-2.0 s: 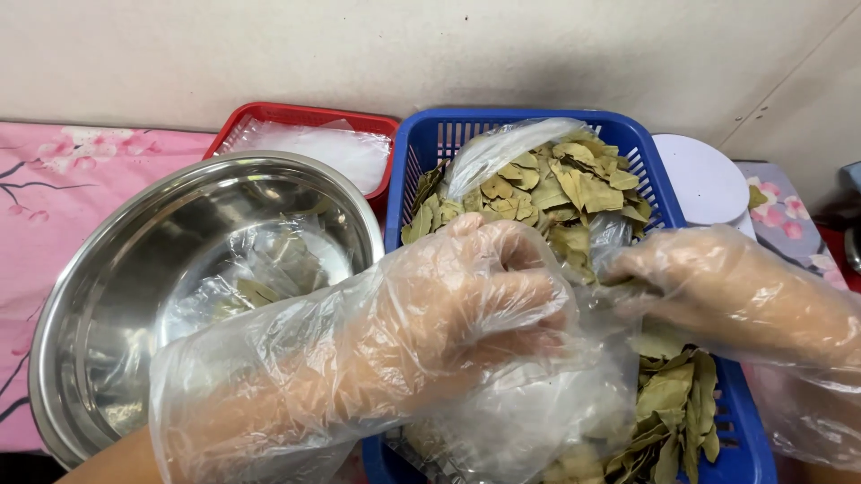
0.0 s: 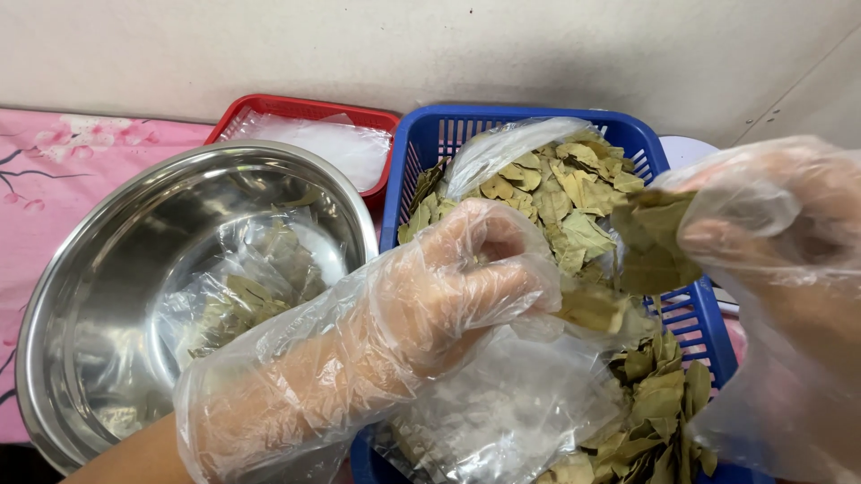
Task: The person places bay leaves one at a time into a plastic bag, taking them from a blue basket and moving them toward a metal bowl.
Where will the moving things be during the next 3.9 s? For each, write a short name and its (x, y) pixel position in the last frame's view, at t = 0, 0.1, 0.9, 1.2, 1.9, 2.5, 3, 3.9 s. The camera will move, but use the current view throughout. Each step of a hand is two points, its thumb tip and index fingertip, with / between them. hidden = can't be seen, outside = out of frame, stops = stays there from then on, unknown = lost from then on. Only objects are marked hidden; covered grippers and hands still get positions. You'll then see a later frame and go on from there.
clear plastic bag of bay leaves: (579, 343) (580, 346) (572, 344) (571, 343) (558, 352) (559, 347) (557, 357) (531, 379)
bunch of dried bay leaves: (652, 242) (654, 231) (599, 277) (589, 290) (578, 316) (596, 303) (597, 324) (589, 349)
left hand: (516, 284)/(542, 296) (516, 286)/(539, 301) (524, 289)/(525, 294) (518, 278)/(517, 285) (525, 282)/(524, 297) (522, 271)/(520, 271) (507, 276)/(517, 290) (516, 283)/(533, 283)
right hand: (716, 235)/(697, 211) (756, 222)/(749, 215) (673, 253)/(679, 276) (593, 249)/(624, 276) (589, 305)/(610, 298) (622, 268)/(636, 277) (659, 269)/(629, 285) (585, 305)/(588, 320)

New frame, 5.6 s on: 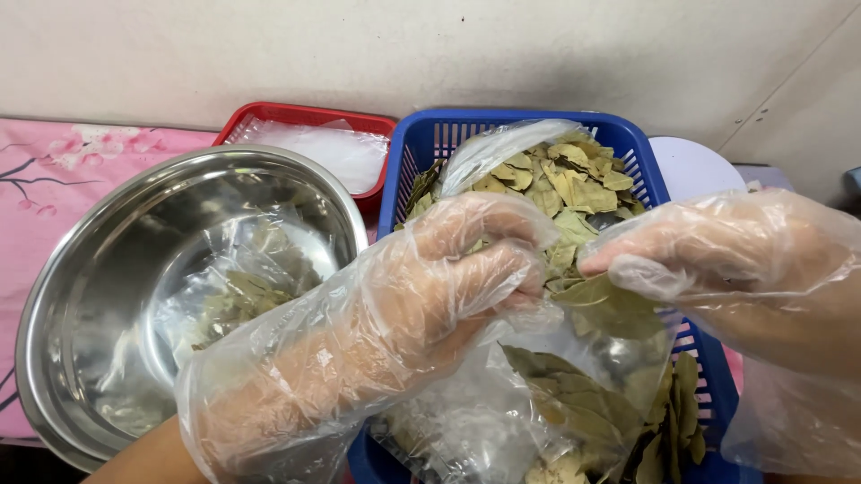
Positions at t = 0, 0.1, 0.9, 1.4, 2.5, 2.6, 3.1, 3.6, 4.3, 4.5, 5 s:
clear plastic bag of bay leaves: (585, 376) (588, 380) (552, 358) (536, 372) (555, 390) (550, 392) (540, 388) (540, 386) (528, 361) stops
small dried bay leaf: hidden hidden hidden hidden (595, 323) (589, 342) (602, 287) hidden hidden hidden hidden
left hand: (512, 270)/(519, 292) (535, 280)/(525, 281) (489, 281)/(506, 281) (501, 301)/(494, 314) (505, 333)/(535, 315) (504, 329)/(530, 317) (515, 318)/(522, 307) (483, 293)/(505, 302) (468, 285)/(495, 286) (476, 289)/(492, 289) (486, 288)/(507, 281)
right hand: (623, 277)/(604, 276) (663, 249)/(599, 284) (628, 236)/(613, 247) (594, 313)/(577, 307) (614, 288)/(620, 310) (600, 317)/(601, 321) (588, 226)/(619, 282) (602, 293)/(621, 329) (549, 281)/(529, 294) (589, 243)/(584, 253) (562, 270)/(567, 262)

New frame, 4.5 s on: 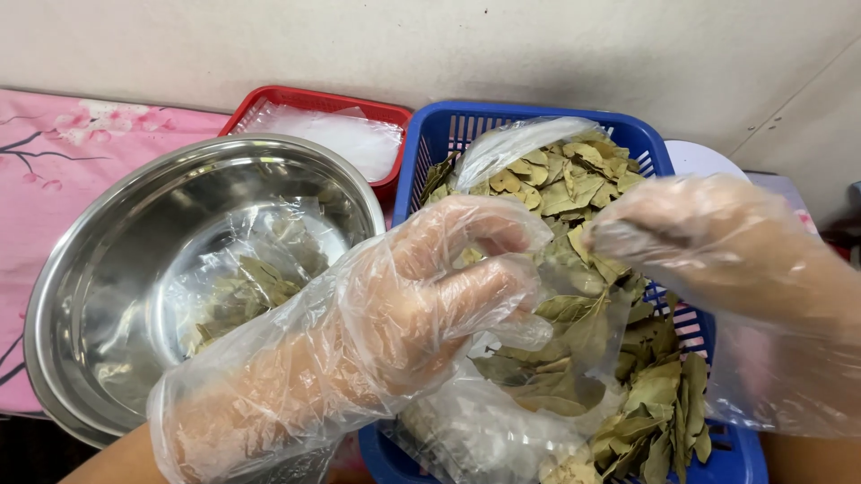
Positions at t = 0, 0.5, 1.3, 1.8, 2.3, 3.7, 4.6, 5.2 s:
clear plastic bag of bay leaves: (552, 347) (551, 350) (508, 375) (506, 377) (502, 374) (542, 341) (538, 342) (534, 348)
pale dried bay leaf: hidden hidden hidden (576, 257) (589, 244) (575, 303) (579, 313) hidden
bunch of long bay leaves: hidden hidden hidden hidden hidden hidden (641, 219) (595, 316)
left hand: (501, 280)/(518, 280) (511, 279)/(536, 272) (470, 273)/(518, 263) (491, 279)/(517, 269) (484, 271)/(512, 273) (493, 258)/(510, 245) (497, 261)/(514, 253) (505, 262)/(516, 254)
right hand: (606, 241)/(598, 252) (587, 264)/(590, 257) (620, 369)/(558, 338) (614, 286)/(593, 252) (604, 232)/(624, 232) (606, 219)/(612, 210) (711, 197)/(711, 226) (617, 305)/(636, 308)

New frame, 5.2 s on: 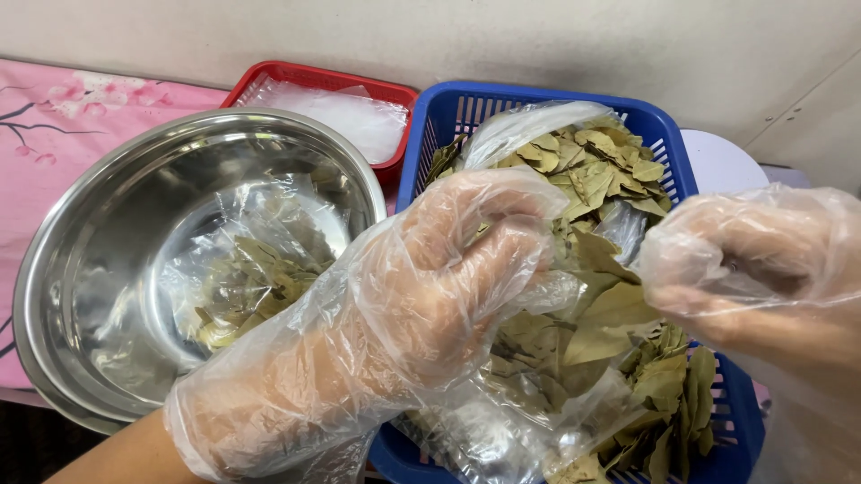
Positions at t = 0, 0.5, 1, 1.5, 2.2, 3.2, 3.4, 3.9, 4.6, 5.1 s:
clear plastic bag of bay leaves: (554, 343) (559, 353) (542, 365) (556, 356) (555, 355) (565, 325) (578, 303) (570, 341) (559, 331) (564, 330)
bunch of long bay leaves: (612, 309) (596, 340) hidden hidden hidden hidden hidden hidden hidden hidden
left hand: (526, 251)/(538, 243) (514, 267)/(549, 244) (481, 284)/(551, 245) (468, 275)/(559, 253) (528, 277)/(562, 261) (537, 297)/(544, 234) (505, 324)/(553, 200) (489, 315)/(545, 319) (480, 308)/(548, 305) (512, 313)/(547, 293)
right hand: (636, 298)/(655, 302) (612, 292)/(635, 319) (627, 293)/(596, 298) (598, 308)/(600, 287) (612, 301)/(599, 291) (625, 297)/(597, 276) (656, 285)/(607, 247) (645, 308)/(606, 274) (634, 267)/(651, 268) (633, 273)/(636, 279)

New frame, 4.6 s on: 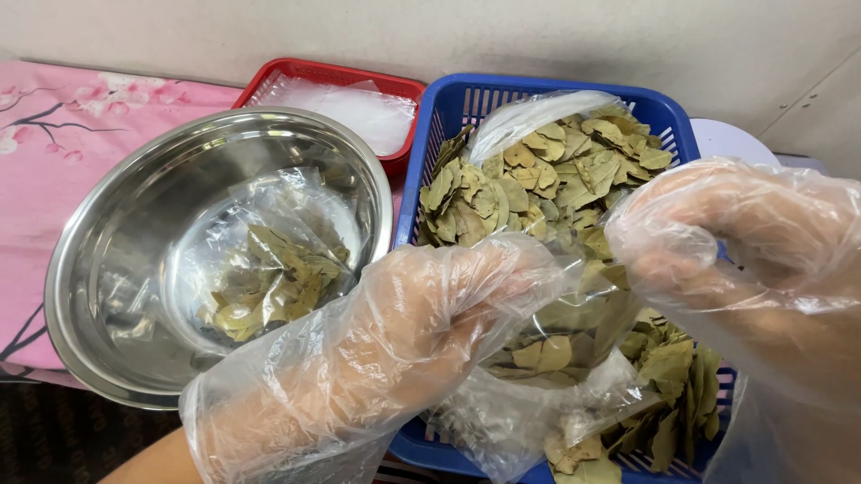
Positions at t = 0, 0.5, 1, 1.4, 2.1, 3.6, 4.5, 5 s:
clear plastic bag of bay leaves: (562, 320) (566, 318) (560, 312) (558, 313) (545, 321) (527, 319) (535, 279) (539, 297)
left hand: (484, 297)/(550, 293) (514, 300)/(549, 281) (512, 309)/(548, 291) (518, 305)/(554, 267) (505, 294)/(537, 279) (493, 271)/(525, 282) (533, 316)/(540, 253) (526, 317)/(546, 282)
right hand: (639, 256)/(656, 259) (636, 261)/(641, 269) (666, 272)/(666, 241) (638, 261)/(599, 241) (625, 349)/(588, 299) (616, 349)/(571, 295) (612, 263)/(591, 257) (613, 291)/(597, 193)

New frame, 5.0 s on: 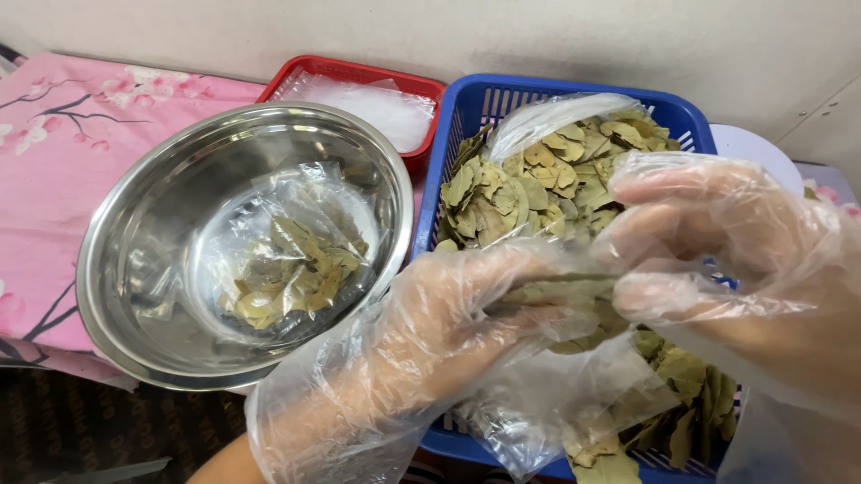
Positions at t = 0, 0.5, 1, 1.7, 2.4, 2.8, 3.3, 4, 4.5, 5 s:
clear plastic bag of bay leaves: (558, 296) (357, 217) (318, 240) stops
empty clear plastic bag: hidden (534, 341) (534, 341) (534, 341) (562, 330) (565, 318) (560, 315) (577, 315) (549, 343) (556, 343)
left hand: (554, 311)/(572, 278) (342, 232)/(335, 190) (274, 268)/(241, 200) (246, 290)/(204, 277) (530, 294)/(516, 260) (560, 262)/(543, 206) (565, 243)/(537, 258) (568, 263)/(555, 263) (578, 286)/(557, 283) (573, 282)/(561, 277)
right hand: (635, 291)/(622, 194) (632, 266)/(616, 194) (610, 279)/(586, 220) (611, 304)/(578, 243) (602, 311)/(603, 230) (651, 230)/(651, 231) (668, 230)/(649, 216) (672, 237)/(708, 292) (617, 301)/(643, 281) (637, 293)/(618, 249)

